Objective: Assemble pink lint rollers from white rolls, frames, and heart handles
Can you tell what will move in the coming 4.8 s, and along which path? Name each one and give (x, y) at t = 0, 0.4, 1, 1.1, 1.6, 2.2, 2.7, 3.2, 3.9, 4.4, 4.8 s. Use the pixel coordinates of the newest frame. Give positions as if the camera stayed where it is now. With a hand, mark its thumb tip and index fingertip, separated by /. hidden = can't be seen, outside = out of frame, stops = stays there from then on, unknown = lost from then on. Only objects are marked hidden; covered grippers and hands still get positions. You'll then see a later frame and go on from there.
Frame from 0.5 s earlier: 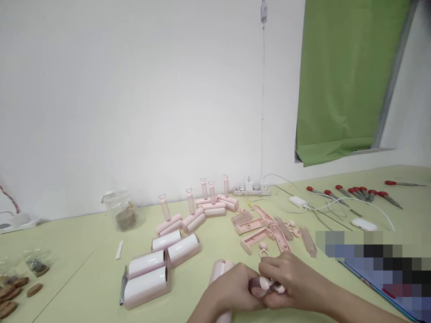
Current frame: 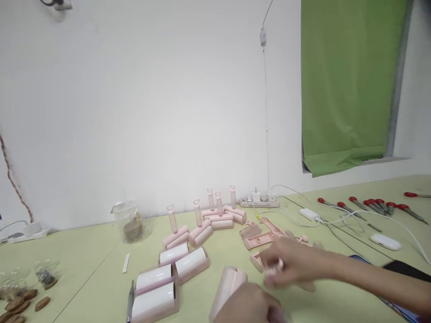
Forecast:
white lint roll: (223, 287) (250, 311) (234, 303) (242, 297) (236, 281) (229, 281) (234, 247) (213, 276) (217, 271) (214, 271) (224, 279)
pink roller frame: (238, 282) (252, 295) (230, 287) (232, 280) (234, 266) (230, 269) (239, 235) (220, 278) (226, 273) (227, 279) (240, 288)
translucent roller cover: hidden (248, 322) (233, 311) (239, 306) (236, 287) (234, 288) (229, 273) (225, 265) stops
translucent pink handle sleeve: (283, 317) (236, 258) (225, 263) (233, 255) (254, 230) (256, 234) stops
pink heart handle piece: (273, 268) (255, 227) (256, 236) (256, 236) hidden hidden hidden hidden hidden hidden hidden
small metal snips: (269, 291) (256, 279) (240, 265) (246, 260) (264, 231) (241, 260) (258, 238) (244, 256) (246, 269) (242, 275) (246, 257)
left hand: (277, 320)/outside (247, 263)/(243, 254) (232, 300)/(214, 247) (233, 294)/(211, 246) (230, 284)/(219, 254) (234, 288)/(216, 255) (230, 287)/(211, 252) (218, 259)/(227, 266) (226, 272)/(220, 258) (226, 266)/(215, 265) (234, 269)/(223, 264)
right hand: (268, 276)/(276, 275) (257, 230)/(258, 226) (227, 276)/(233, 270) (231, 261)/(237, 263) (253, 232)/(251, 224) (235, 268)/(231, 255) (244, 240)/(240, 234) (245, 262)/(240, 263) (240, 267)/(232, 252) (238, 272)/(227, 248) (236, 259)/(232, 251)

